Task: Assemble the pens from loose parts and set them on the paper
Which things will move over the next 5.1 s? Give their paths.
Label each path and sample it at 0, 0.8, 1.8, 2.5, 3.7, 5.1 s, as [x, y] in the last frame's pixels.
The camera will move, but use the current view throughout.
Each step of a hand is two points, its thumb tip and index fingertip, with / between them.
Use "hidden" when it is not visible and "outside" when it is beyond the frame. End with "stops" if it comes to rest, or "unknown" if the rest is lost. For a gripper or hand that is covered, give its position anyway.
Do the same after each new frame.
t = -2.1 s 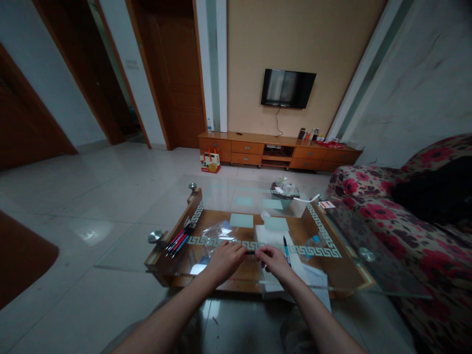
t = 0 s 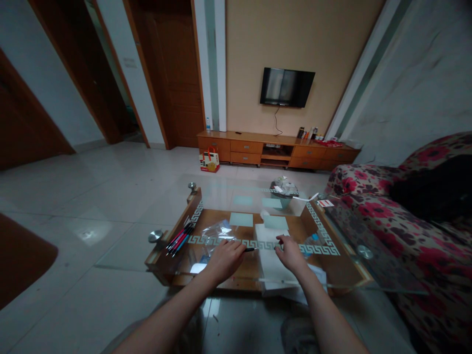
short black pen grip: hidden hidden [257, 250] [283, 242] [279, 246] [279, 246]
right hand: [279, 247]/[276, 239] [254, 252]/[255, 266] [258, 248]/[257, 246] [287, 245]/[282, 236] [284, 249]/[277, 239] [254, 254]/[257, 268]

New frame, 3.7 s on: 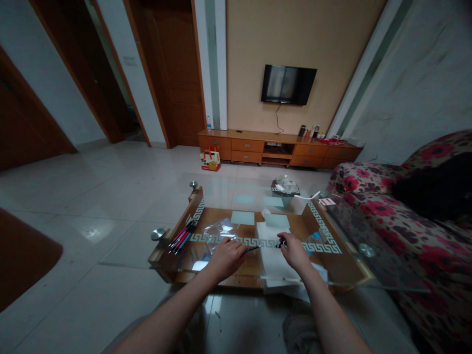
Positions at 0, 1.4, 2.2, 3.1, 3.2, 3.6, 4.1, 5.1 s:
right hand: [286, 247]/[278, 237] [256, 251]/[259, 266] [257, 252]/[259, 265] [257, 254]/[259, 253] [257, 253]/[258, 251] [258, 253]/[260, 255] [260, 247]/[261, 260] [262, 248]/[263, 256]

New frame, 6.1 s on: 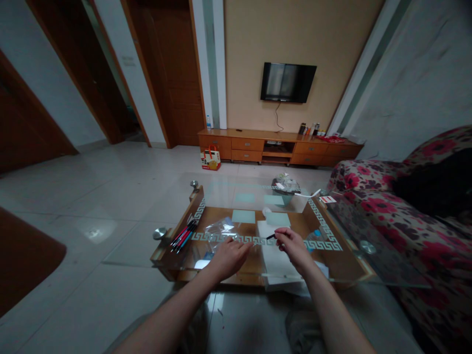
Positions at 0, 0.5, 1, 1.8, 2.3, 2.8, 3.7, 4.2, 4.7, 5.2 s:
black pen barrel tube: [271, 237] [281, 249] [278, 248] hidden hidden hidden hidden [278, 248] stops
thin white pen refill: [255, 245] [255, 245] [254, 246] [258, 250] [259, 256] [258, 256] [258, 253] [253, 248] stops
left hand: [246, 252]/[252, 246] [246, 253]/[252, 246] [246, 253]/[252, 247] [248, 256]/[253, 253] [250, 260]/[255, 257] [249, 260]/[254, 258] [247, 258]/[253, 255] [242, 254]/[245, 252] stops
right hand: [277, 234]/[276, 234] [287, 251]/[285, 249] [287, 249]/[284, 248] [274, 244]/[273, 242] [265, 256]/[262, 250] [263, 255]/[263, 250] [265, 252]/[265, 248] [280, 246]/[278, 242] [274, 250]/[269, 246] [273, 247]/[269, 244]

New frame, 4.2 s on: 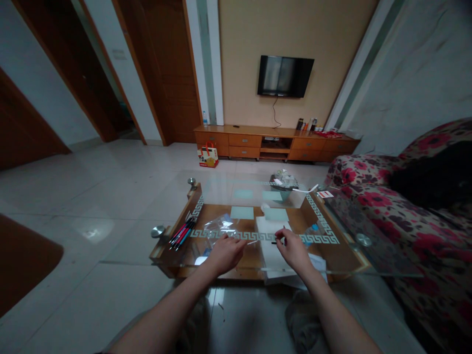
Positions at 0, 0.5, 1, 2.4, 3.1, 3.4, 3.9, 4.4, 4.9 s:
blue pen body: hidden hidden hidden hidden [246, 249] [246, 247] [245, 245] [244, 242] [243, 240]
thin white pen refill: [252, 243] [253, 244] [253, 244] [258, 247] [264, 247] stops
left hand: [241, 250]/[244, 247] [242, 250]/[244, 248] [243, 252]/[246, 249] [245, 255]/[249, 249] [238, 257]/[249, 250] [239, 253]/[248, 249] [245, 249]/[255, 245] [244, 249]/[255, 246] [244, 238]/[244, 231]
right hand: [278, 241]/[276, 237] [272, 245]/[268, 241] [272, 242]/[268, 239] [282, 249]/[281, 251] [283, 248]/[281, 249] [275, 243]/[275, 244] [261, 242]/[255, 243] [259, 247]/[254, 245] [265, 249]/[261, 241]

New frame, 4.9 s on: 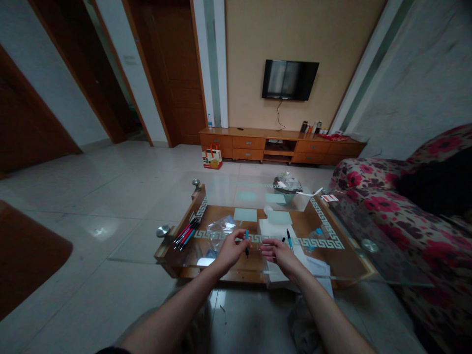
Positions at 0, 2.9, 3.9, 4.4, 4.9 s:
left hand: [248, 240]/[248, 233] [237, 246]/[239, 235] [243, 250]/[243, 251] [243, 250]/[242, 246] [241, 249]/[238, 248]

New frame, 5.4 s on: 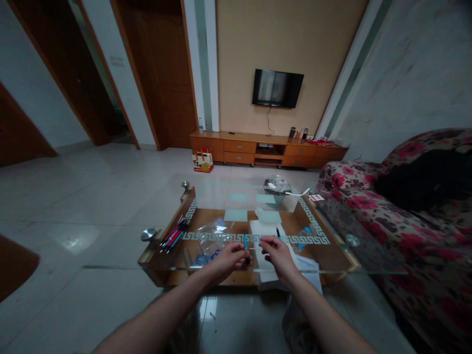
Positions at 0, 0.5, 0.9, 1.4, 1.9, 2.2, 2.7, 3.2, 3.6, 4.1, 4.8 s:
blue pen body: [246, 247] [247, 246] [249, 247] [249, 247] [240, 236] stops
thin white pen refill: [257, 248] [257, 248] [257, 248] [257, 248] [257, 248] [257, 248] [257, 248] [257, 248] [257, 248] [252, 245] [257, 235]
left hand: [250, 252]/[247, 255] [246, 254]/[250, 250] [247, 254]/[253, 249] [248, 254]/[252, 248] [244, 241]/[243, 242] stops
right hand: [262, 242]/[262, 240] [263, 240]/[261, 240] [261, 240]/[259, 240] [260, 244]/[255, 240] [280, 233]/[277, 229] [283, 237]/[279, 231] [280, 244]/[277, 240] [275, 249]/[271, 247] [273, 251]/[271, 252] [266, 249]/[264, 249] [270, 237]/[267, 234]

